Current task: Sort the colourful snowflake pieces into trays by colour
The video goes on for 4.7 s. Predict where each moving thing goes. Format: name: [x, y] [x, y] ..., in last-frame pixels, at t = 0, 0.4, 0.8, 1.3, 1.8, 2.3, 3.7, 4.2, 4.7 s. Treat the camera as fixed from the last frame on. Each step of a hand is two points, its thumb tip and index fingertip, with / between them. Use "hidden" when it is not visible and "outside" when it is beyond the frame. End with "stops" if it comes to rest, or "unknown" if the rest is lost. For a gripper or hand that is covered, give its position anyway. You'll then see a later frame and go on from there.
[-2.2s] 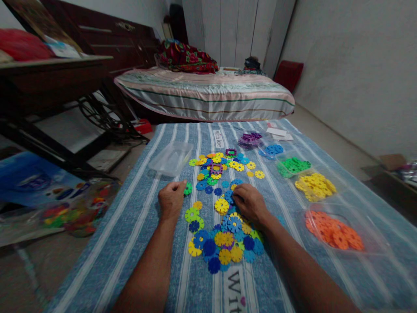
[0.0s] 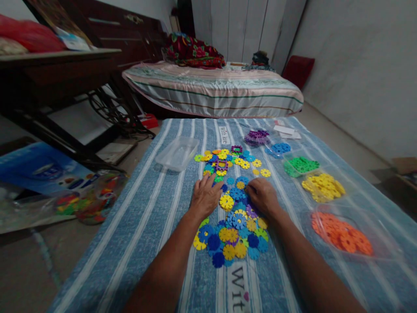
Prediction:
left hand: [219, 191]/[223, 184] [219, 190]/[224, 186] [220, 190]/[224, 186] [218, 191]/[224, 185] [216, 186]/[222, 180] [216, 185]/[219, 187] [223, 190]/[222, 194] [219, 216]/[219, 220] [229, 244]/[231, 229]
right hand: [248, 187]/[249, 191] [248, 186]/[249, 192] [249, 187]/[249, 191] [249, 187]/[249, 192] [249, 186]/[249, 192] [247, 186]/[247, 191] [273, 168]/[271, 173] [262, 177]/[262, 179] [262, 179]/[262, 179]

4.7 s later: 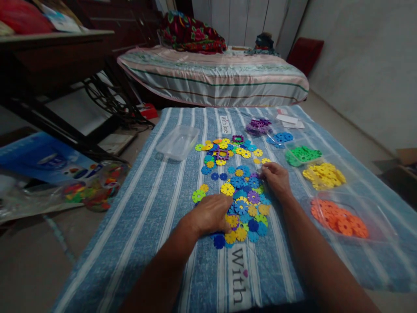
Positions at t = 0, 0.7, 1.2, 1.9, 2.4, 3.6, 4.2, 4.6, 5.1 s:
green snowflake piece: hidden [221, 202] [229, 191] hidden hidden hidden hidden hidden hidden
bunch of yellow and purple snowflake pieces: hidden [217, 189] [220, 180] [220, 180] [223, 185] hidden hidden hidden hidden
left hand: [228, 228]/[230, 215] [219, 195]/[219, 192] [229, 186]/[224, 183] [227, 183]/[224, 184] [225, 185]/[224, 185] [228, 200]/[227, 199] [222, 194]/[226, 190] stops
right hand: [261, 167]/[262, 168] [261, 167]/[260, 168] [234, 188]/[233, 189] [288, 151]/[285, 155] [263, 162]/[262, 164] [254, 167]/[254, 171] [251, 172]/[249, 177] [253, 170]/[251, 174] [256, 166]/[254, 169]

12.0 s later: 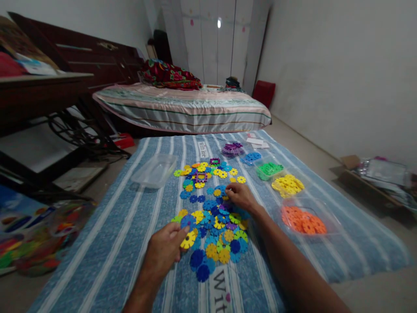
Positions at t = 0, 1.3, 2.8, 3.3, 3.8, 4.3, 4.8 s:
yellow snowflake piece: hidden hidden hidden [223, 222] [224, 220] [245, 203] hidden
left hand: [191, 226]/[185, 236] [201, 238]/[200, 248] [184, 228]/[185, 233] stops
right hand: [223, 191]/[225, 194] [229, 233]/[232, 241] [221, 229]/[218, 232] [227, 227]/[225, 227] [226, 225]/[225, 225] [251, 202]/[249, 204] [260, 205]/[259, 206]

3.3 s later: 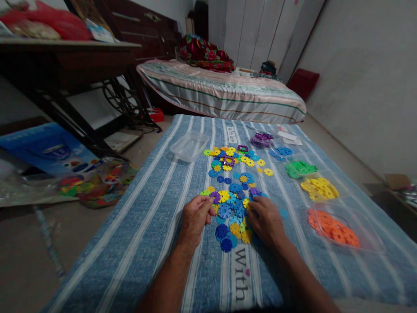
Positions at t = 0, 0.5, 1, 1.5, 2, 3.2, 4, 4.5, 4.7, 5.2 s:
yellow snowflake piece: [246, 203] [247, 202] [273, 192] hidden hidden hidden hidden hidden hidden hidden
lime green snowflake piece: hidden hidden [266, 204] [266, 204] [264, 202] hidden [329, 187] [329, 187] [329, 187] [321, 184]
right hand: [249, 209]/[247, 209] [249, 207]/[246, 206] [280, 192]/[277, 193] [289, 197]/[286, 198] [265, 207]/[265, 210] [273, 204]/[272, 212] [272, 202]/[270, 206] [263, 203]/[261, 209] [281, 195]/[278, 197] [320, 187]/[320, 178]

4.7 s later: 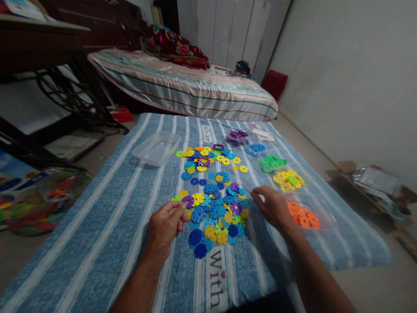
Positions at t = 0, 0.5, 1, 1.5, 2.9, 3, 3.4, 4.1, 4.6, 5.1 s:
lime green snowflake piece: [293, 180] [290, 178] [290, 176] [277, 166] [250, 185] stops
right hand: [255, 193]/[253, 195] [290, 181]/[290, 173] [290, 179]/[289, 172] [277, 172]/[273, 162] [237, 216]/[234, 213] [238, 217]/[234, 214] [237, 216]/[235, 214] [236, 211]/[235, 213] [241, 208]/[239, 210] [245, 209]/[243, 208]

